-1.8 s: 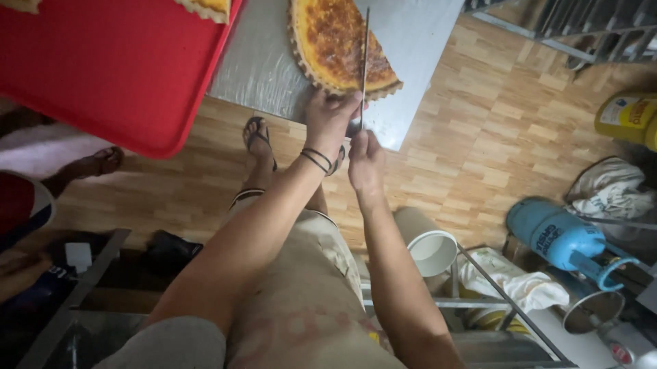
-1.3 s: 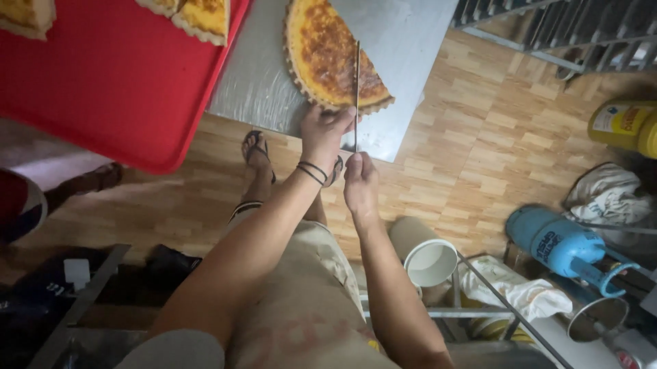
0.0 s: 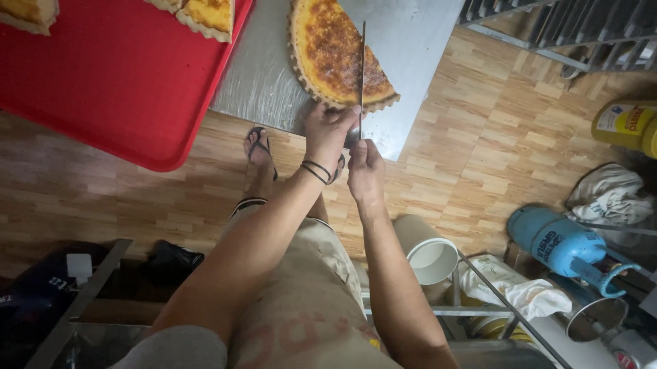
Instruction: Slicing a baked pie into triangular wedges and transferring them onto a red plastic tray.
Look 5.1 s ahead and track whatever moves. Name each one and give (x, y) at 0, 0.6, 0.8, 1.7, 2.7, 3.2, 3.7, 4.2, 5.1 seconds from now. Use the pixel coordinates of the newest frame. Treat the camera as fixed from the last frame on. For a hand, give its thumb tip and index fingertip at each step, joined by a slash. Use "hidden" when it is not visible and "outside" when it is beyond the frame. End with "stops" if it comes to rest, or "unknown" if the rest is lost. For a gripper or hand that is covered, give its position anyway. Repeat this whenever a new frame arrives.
long kitchen knife: (362, 84) (361, 96) (360, 115) (365, 95) (358, 92) (357, 125) (353, 166) (436, 195) (498, 149)
left hand: (359, 107)/(340, 105) (360, 102)/(342, 105) (360, 103)/(341, 105) (353, 100)/(337, 98) (354, 102)/(338, 102) (373, 114)/(345, 112) (376, 112)/(343, 109) (372, 98)/(367, 98) (242, 111)/(242, 118)
right hand: (365, 141)/(351, 153) (365, 153)/(351, 164) (365, 169)/(350, 181) (368, 154)/(351, 165) (362, 142)/(350, 157) (358, 140)/(345, 142) (359, 197)/(346, 206) (439, 236)/(428, 240) (504, 193)/(491, 197)

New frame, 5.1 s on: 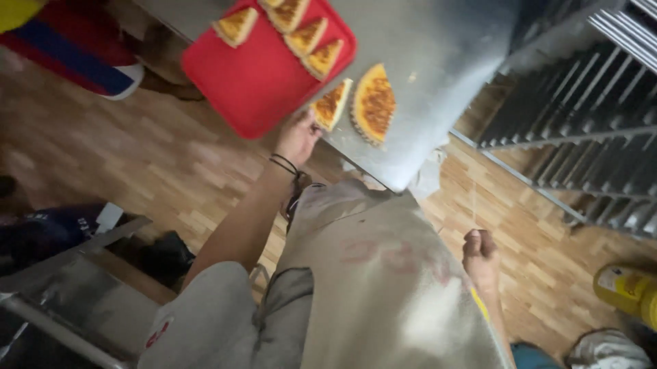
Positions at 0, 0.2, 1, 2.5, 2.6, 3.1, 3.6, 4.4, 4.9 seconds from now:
long kitchen knife: (474, 200) (454, 179) hidden (391, 160) (388, 134) (381, 125) stops
narrow pie slice: (330, 106) (271, 80) (252, 48) (257, 41) stops
left hand: (314, 109)/(313, 114) (262, 83)/(262, 86) (246, 51)/(247, 61) (370, 131)/(362, 129) (370, 131)/(361, 128) (376, 134)/(363, 128) stops
right hand: (474, 235)/(465, 239) (448, 216)/(438, 221) (380, 216)/(373, 223) (386, 188)/(375, 192) (381, 174)/(370, 177) (375, 162)/(362, 166) stops

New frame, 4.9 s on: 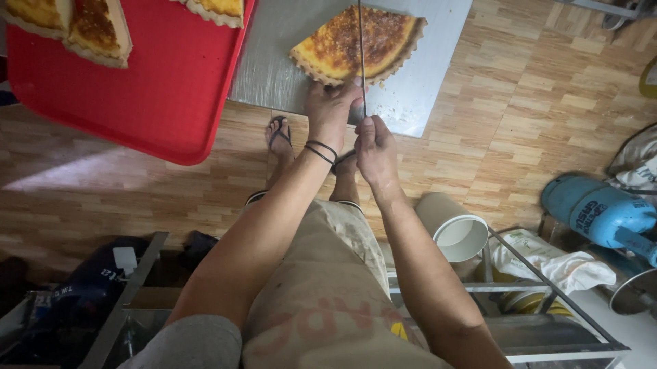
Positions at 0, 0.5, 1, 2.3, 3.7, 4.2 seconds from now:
left hand: (361, 78)/(343, 79) (358, 80)/(341, 77) (356, 77)/(344, 79) (357, 80)/(341, 75) (359, 75)/(336, 66) (361, 76)/(341, 74)

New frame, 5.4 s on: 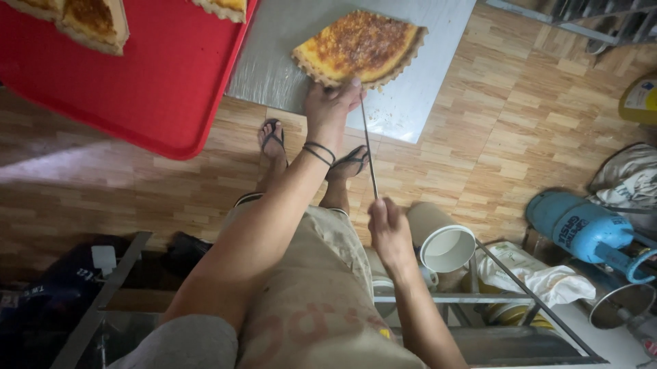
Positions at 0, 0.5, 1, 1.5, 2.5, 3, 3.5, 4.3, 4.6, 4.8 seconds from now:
long kitchen knife: (369, 149) (366, 65) (363, 67) (364, 51) (361, 110) (378, 182) (364, 86) (321, 55) stops
large baked pie portion: (359, 49) (362, 48) (361, 48) (362, 35) (360, 42) (360, 45) (389, 37) stops
left hand: (362, 75)/(339, 79) (363, 79)/(340, 73) (359, 81)/(341, 81) (362, 74)/(351, 88) (367, 83)/(334, 77) (317, 59)/(310, 68) (317, 73)/(296, 71) (321, 76)/(307, 74) (321, 72)/(305, 70) (321, 71)/(303, 68)
right hand: (383, 197)/(367, 213) (373, 124)/(357, 139) (371, 124)/(358, 141) (371, 111)/(359, 126) (367, 128)/(354, 136) (387, 198)/(373, 210) (375, 150)/(361, 168) (333, 119)/(319, 138) (336, 118)/(321, 137) (338, 115)/(323, 134)

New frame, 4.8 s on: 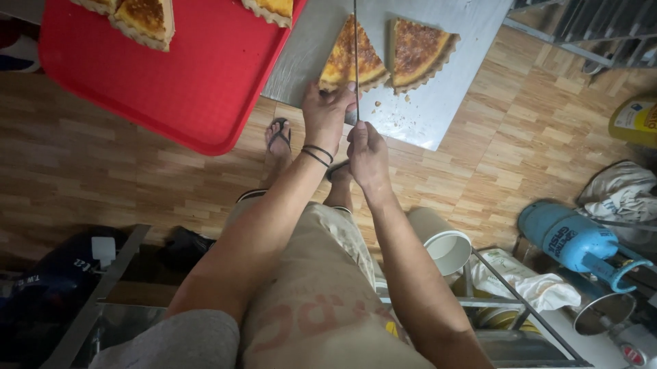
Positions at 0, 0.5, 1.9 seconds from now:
long kitchen knife: (356, 64) (358, 69) (353, 98)
right hand: (365, 123)/(348, 140) (366, 127)/(351, 144) (357, 147)/(353, 163)

